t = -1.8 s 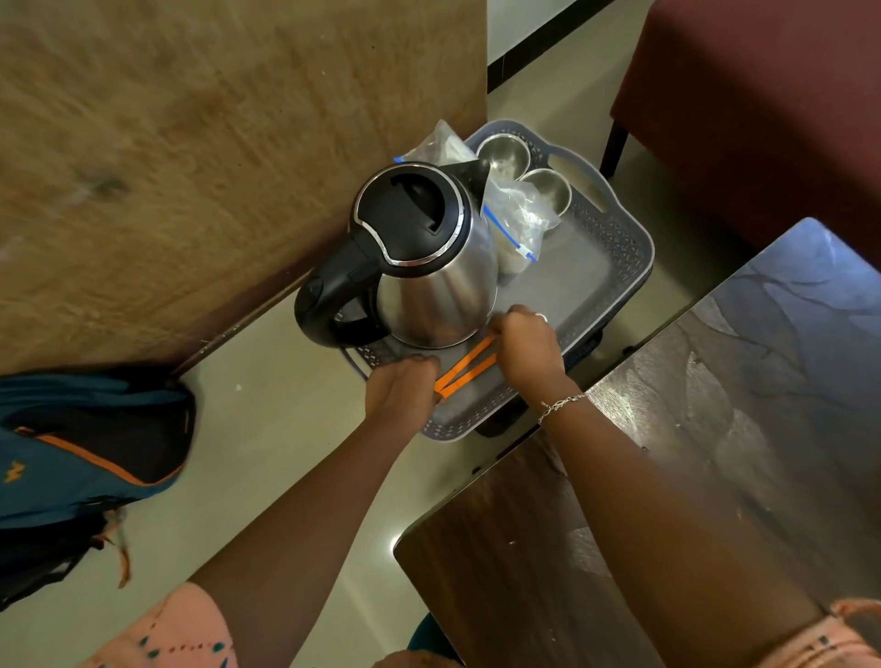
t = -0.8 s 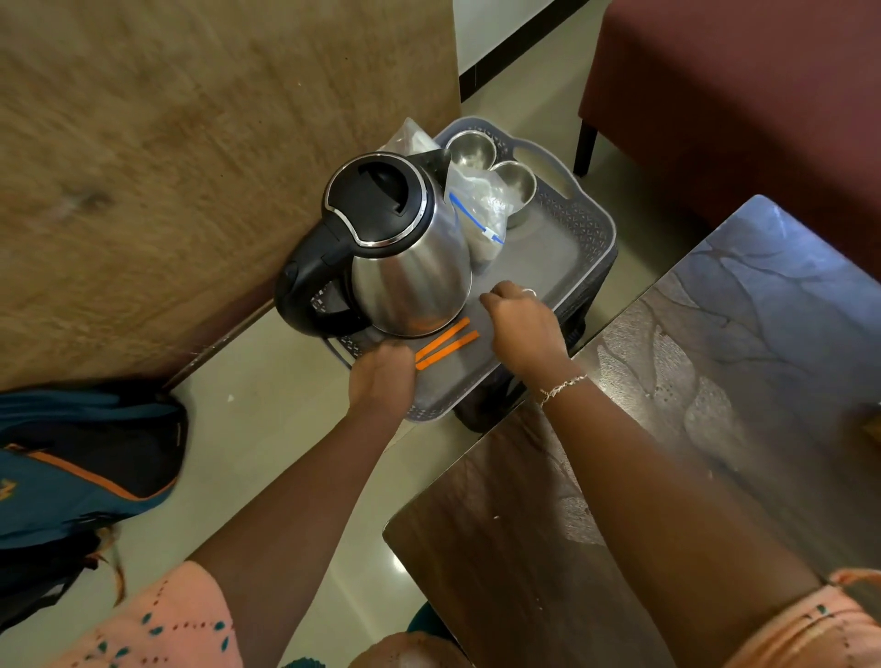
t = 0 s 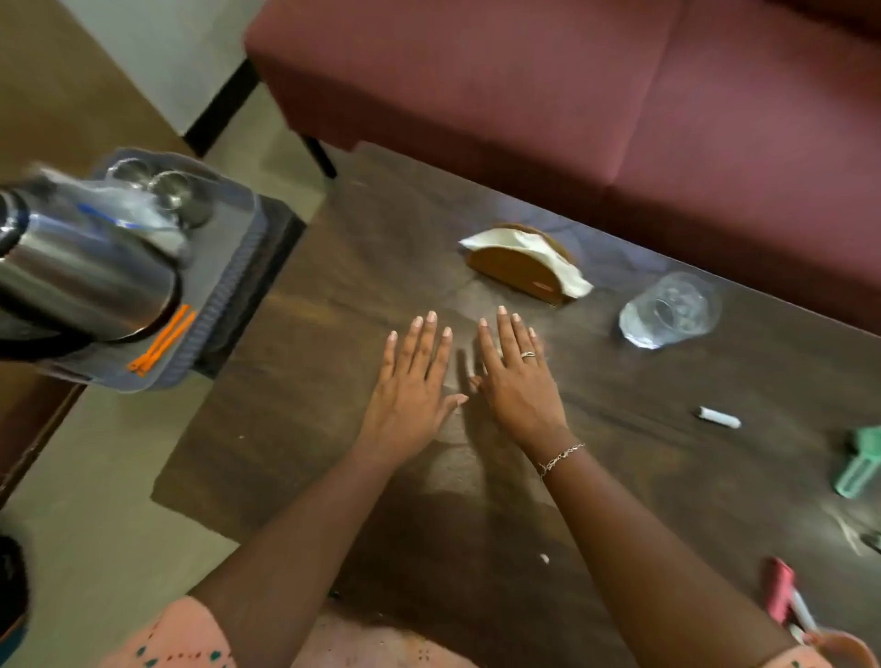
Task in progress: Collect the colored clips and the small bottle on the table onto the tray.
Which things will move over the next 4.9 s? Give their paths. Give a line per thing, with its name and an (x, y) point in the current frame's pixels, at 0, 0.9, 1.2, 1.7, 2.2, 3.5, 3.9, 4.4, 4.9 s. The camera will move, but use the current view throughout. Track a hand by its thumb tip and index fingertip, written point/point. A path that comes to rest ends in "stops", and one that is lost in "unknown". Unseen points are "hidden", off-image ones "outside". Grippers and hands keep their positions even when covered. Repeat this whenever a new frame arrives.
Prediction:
pink bag clip: (779, 590) (779, 590) (779, 590) (766, 610) (717, 496) (81, 356) (63, 363) (134, 336) (175, 366)
lime green bag clip: hidden outside outside outside (823, 515) (149, 329) (152, 361) (161, 357) (161, 357)
left hand: (460, 390)/(436, 330) (701, 536)/(728, 518) (758, 578)/(775, 581) (754, 578)/(759, 585) (689, 501)/(706, 498) (52, 363)/(48, 352) (42, 360)/(35, 336) (118, 338)/(136, 338) (177, 338)/(186, 347)
right hand: (477, 379)/(486, 326) outside outside outside (814, 528)/(827, 524) (163, 304)/(149, 306) (159, 319)/(160, 322) (163, 291)/(165, 291) (219, 271)/(220, 269)

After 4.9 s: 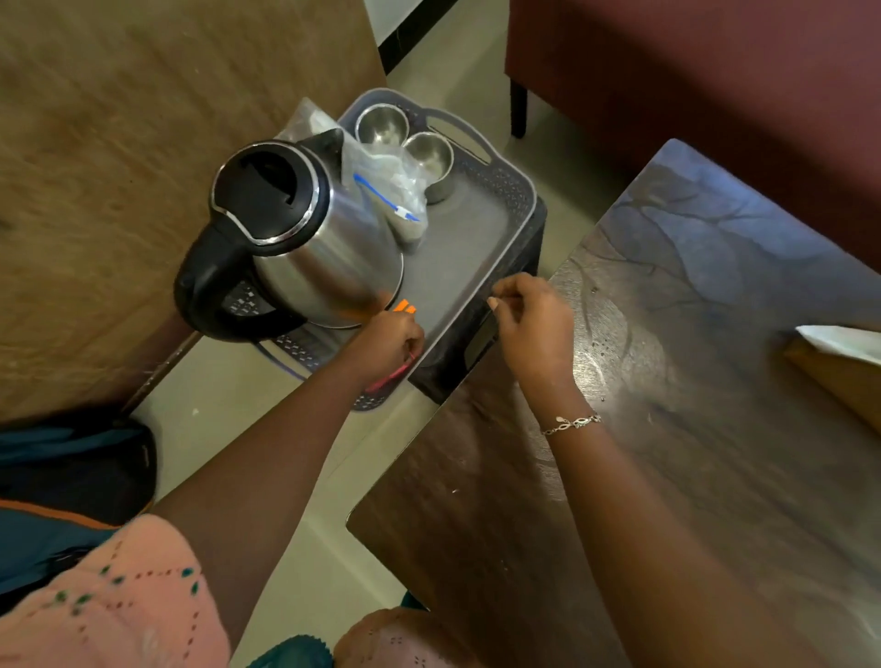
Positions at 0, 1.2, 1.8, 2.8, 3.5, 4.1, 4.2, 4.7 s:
white battery: outside outside hidden outside outside (635, 392) (623, 385) (566, 346)
white battery: outside outside outside outside (747, 544) (445, 303) (432, 305) (415, 346)
left hand: (402, 345)/(405, 356) outside outside outside (721, 536)/(733, 535) (416, 300)/(421, 297) (404, 297)/(403, 301) (379, 345)/(383, 349)
right hand: (497, 297)/(495, 293) outside outside outside (875, 586)/outside (626, 400)/(633, 381) (611, 391)/(619, 372) (556, 356)/(566, 341)

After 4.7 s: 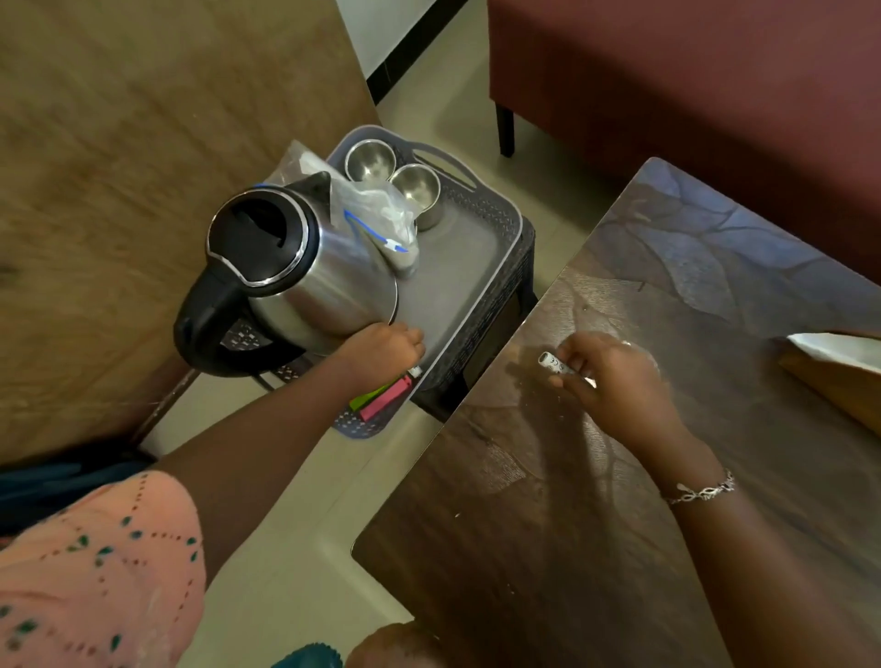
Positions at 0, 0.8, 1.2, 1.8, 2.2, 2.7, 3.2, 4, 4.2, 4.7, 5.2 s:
white battery: (559, 366) (446, 361) (405, 359) stops
white battery: outside outside outside outside outside outside outside outside outside (776, 602) (614, 471)
white battery: outside outside outside outside outside outside outside outside outside (628, 440) (503, 385)
left hand: (377, 371)/(382, 375) (360, 396)/(366, 368) (371, 386)/(376, 362) (527, 440)/(520, 388) (817, 619)/(808, 539) outside outside outside outside (581, 438)/(607, 434) (415, 334)/(434, 324)
right hand: (550, 376)/(559, 361) (414, 327)/(411, 317) (414, 334)/(408, 325) (550, 411)/(554, 361) (856, 602)/(858, 539) outside outside outside outside (766, 609)/(769, 597) (611, 481)/(613, 472)

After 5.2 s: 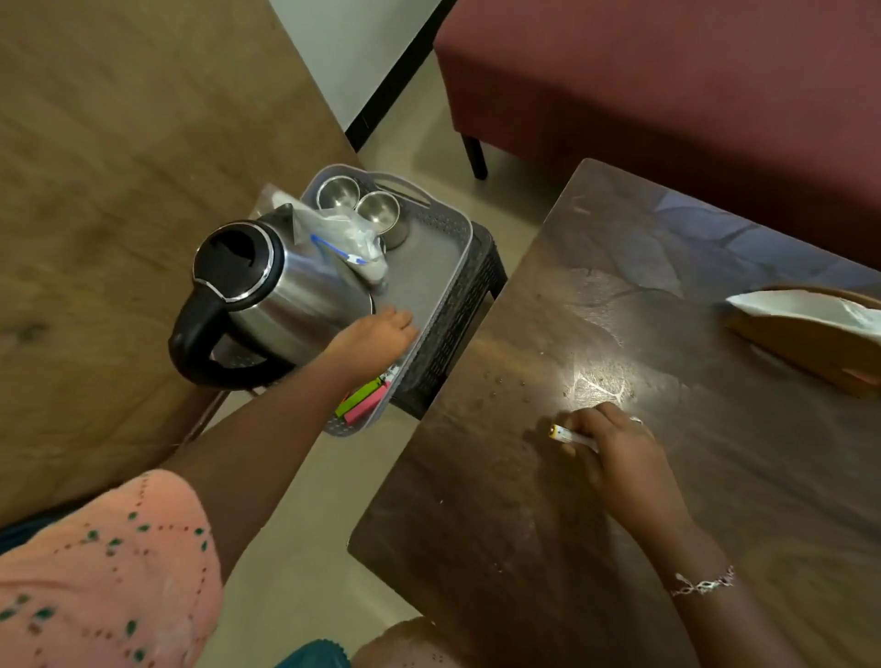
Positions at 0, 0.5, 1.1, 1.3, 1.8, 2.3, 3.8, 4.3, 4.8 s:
white battery: (570, 437) (535, 393) (393, 289) (373, 313) (392, 346) stops
white battery: (470, 374) (399, 353) (387, 354) stops
left hand: (385, 336)/(404, 327) (380, 345)/(395, 344) (356, 382)/(366, 364) (326, 399)/(337, 387) (341, 406)/(349, 388) (404, 383)/(385, 363) outside outside outside
right hand: (571, 447)/(570, 439) (537, 406)/(535, 395) (398, 294)/(403, 288) (385, 311)/(386, 299) (397, 325)/(395, 315) (450, 341)/(439, 319) outside outside outside

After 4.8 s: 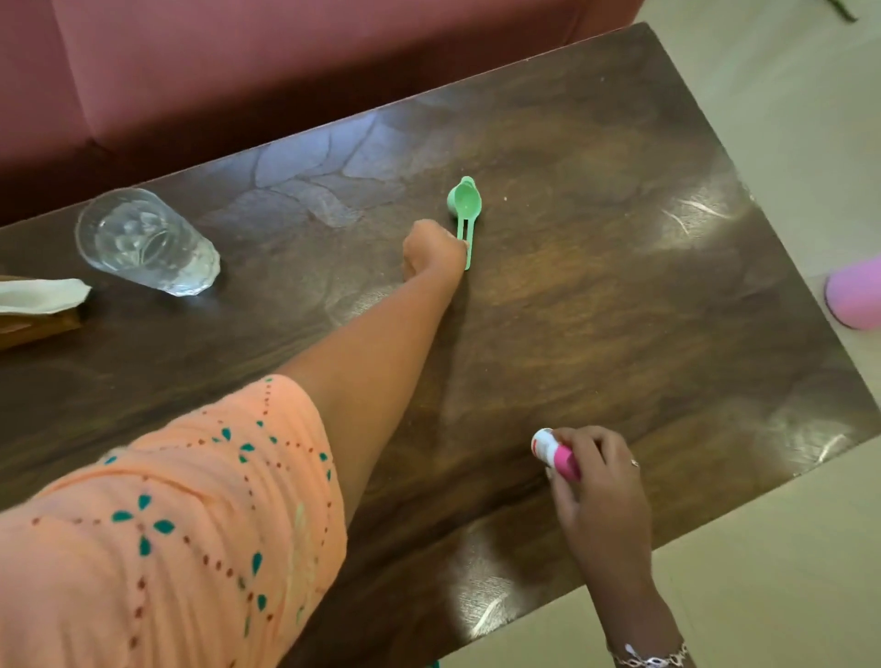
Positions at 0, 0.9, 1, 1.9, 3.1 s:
small white bottle with pink cap: (555, 453) (3, 511) outside outside hidden
green plastic scoop: (465, 218) outside outside outside outside
left hand: (462, 243)/(454, 246) outside outside outside outside
right hand: (552, 474)/(555, 440) (15, 533)/outside outside outside outside

